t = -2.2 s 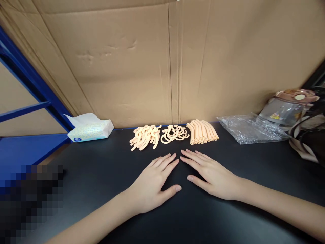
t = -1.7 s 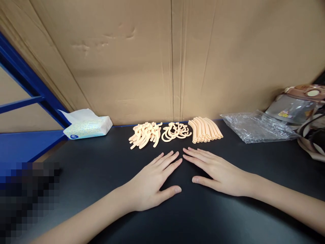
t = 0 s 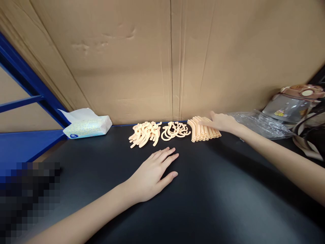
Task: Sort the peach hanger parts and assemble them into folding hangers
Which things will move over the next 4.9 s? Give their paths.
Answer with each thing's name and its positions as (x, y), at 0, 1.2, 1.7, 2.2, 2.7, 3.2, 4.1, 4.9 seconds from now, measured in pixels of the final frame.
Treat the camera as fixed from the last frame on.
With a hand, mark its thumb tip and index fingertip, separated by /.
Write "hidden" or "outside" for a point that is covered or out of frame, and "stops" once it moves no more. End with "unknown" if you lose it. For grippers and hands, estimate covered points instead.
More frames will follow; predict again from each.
long peach hanger arm: hidden hidden (219, 127) (218, 126) (217, 126) (217, 126) (200, 156) (193, 170)
right hand: (199, 121)/(209, 118) (208, 124)/(211, 118) (209, 123)/(214, 116) (208, 122)/(214, 120) (208, 123)/(214, 124) (211, 118)/(209, 121) (180, 144)/(183, 143) (218, 115)/(221, 122)

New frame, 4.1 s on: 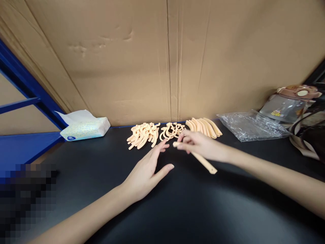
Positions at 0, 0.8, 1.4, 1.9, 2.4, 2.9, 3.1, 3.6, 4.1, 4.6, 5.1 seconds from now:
long peach hanger arm: (198, 157) (191, 171) (192, 173) (189, 168) (189, 167) (186, 163) (184, 160) (185, 160) (187, 173) (183, 163) (184, 168)
long peach hanger arm: hidden hidden hidden (210, 127) (211, 127) (205, 120) (192, 124) (185, 154) (185, 166) (183, 159) (185, 163)
left hand: (170, 165)/(168, 141) (171, 163)/(172, 164) (170, 165)/(171, 166) (170, 164)/(168, 166) (169, 163)/(168, 165) (168, 163)/(163, 167) (168, 164)/(161, 166) (169, 166)/(174, 155) (169, 164)/(171, 160) (166, 165)/(170, 161) (166, 172)/(173, 167)
right hand: (178, 145)/(181, 145) (216, 116)/(219, 122) (210, 122)/(212, 126) (207, 124)/(213, 128) (208, 127)/(216, 127) (205, 122)/(210, 125) (196, 127)/(202, 133) (191, 156)/(186, 158) (189, 180)/(190, 164) (187, 163)/(190, 163) (194, 170)/(190, 167)

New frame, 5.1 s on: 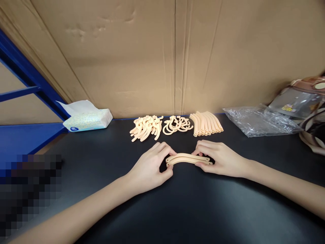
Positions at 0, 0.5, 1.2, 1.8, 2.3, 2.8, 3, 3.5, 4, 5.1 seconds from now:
long peach hanger arm: (188, 161) (187, 167) stops
long peach hanger arm: (189, 156) (187, 162) stops
pair of short peach hanger pieces: hidden hidden hidden hidden hidden hidden (150, 133) (152, 131) (175, 144) (179, 149)
left hand: (169, 164)/(177, 159) (167, 172)/(180, 164) (173, 174)/(182, 164) (160, 137)/(146, 133) (159, 136)/(149, 135) (155, 135)/(150, 138) (152, 136)/(150, 139) (151, 133)/(149, 133) (169, 148)/(166, 151) (172, 155)/(180, 153)
right hand: (198, 163)/(194, 160) (197, 173)/(195, 167) (198, 172)/(194, 163) (197, 176)/(195, 167) (197, 175)/(195, 166) (197, 174)/(194, 166) (197, 174)/(195, 167) (198, 174)/(194, 165) (199, 165)/(196, 159) (197, 156)/(188, 147)

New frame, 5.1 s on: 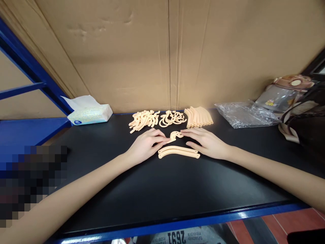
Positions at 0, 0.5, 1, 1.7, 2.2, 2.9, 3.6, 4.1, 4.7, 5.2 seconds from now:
peach hanger hook: hidden hidden hidden hidden hidden (174, 118) (173, 118) (175, 149) (183, 138) (185, 139)
left hand: (166, 142)/(173, 141) (162, 139)/(167, 139) (159, 141)/(170, 138) (160, 139)/(169, 137) (158, 137)/(168, 134) (162, 135)/(165, 137) (162, 135)/(164, 133) (162, 136)/(171, 128) (167, 141)/(167, 136) (177, 153)/(170, 154)
right hand: (187, 143)/(180, 136) (188, 144)/(180, 140) (190, 147)/(177, 144) (189, 149)/(177, 144) (189, 150)/(177, 144) (173, 120)/(172, 120) (173, 121)/(175, 122) (184, 150)/(182, 151) (192, 138)/(186, 138) (184, 149)/(178, 147)

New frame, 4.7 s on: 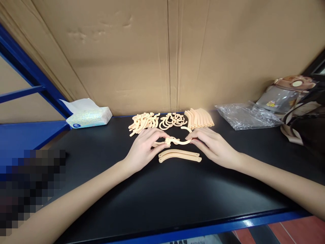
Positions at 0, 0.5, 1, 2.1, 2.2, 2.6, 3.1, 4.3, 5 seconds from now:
long peach hanger arm: (180, 156) (180, 156) (180, 156) (180, 156) (180, 156) (183, 160) (169, 146) (157, 146) (165, 149)
peach hanger hook: (185, 142) (187, 143) (183, 140) (193, 131) (192, 132) stops
left hand: (168, 145)/(168, 140) (178, 158)/(171, 158) (176, 156)/(169, 157) (171, 161)/(161, 157) (171, 159)/(161, 157) (173, 163)/(165, 158) (163, 131)/(164, 132) (173, 151)/(167, 150) (173, 153)/(176, 149)
right hand: (194, 142)/(187, 142) (186, 153)/(180, 152) (186, 149)/(186, 154) (191, 134)/(194, 142) (190, 134)/(193, 142) (189, 136)/(193, 144) (189, 136)/(192, 143) (189, 139)/(189, 133) (190, 139)/(187, 131)

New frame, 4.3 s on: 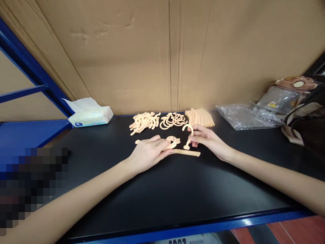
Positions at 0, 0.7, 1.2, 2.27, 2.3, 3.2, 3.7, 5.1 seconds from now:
long peach hanger arm: (157, 144) (165, 147) (166, 146) (166, 146) (166, 146) (165, 146) (165, 146) (159, 151)
peach hanger hook: (191, 135) (191, 133) (190, 134) (190, 133) (190, 133) (190, 132) (190, 132) (171, 125)
left hand: (173, 150)/(167, 149) (173, 152)/(176, 148) (174, 153)/(178, 147) (174, 152)/(176, 147) (174, 152)/(176, 148) (173, 150)/(178, 144) (173, 150)/(178, 143) (169, 147)/(169, 141)
right hand: (189, 138)/(189, 132) (190, 138)/(187, 131) (190, 139)/(185, 132) (188, 139)/(188, 133) (188, 139)/(188, 133) (188, 136)/(187, 126) (188, 137)/(188, 127) (182, 151)/(182, 144)

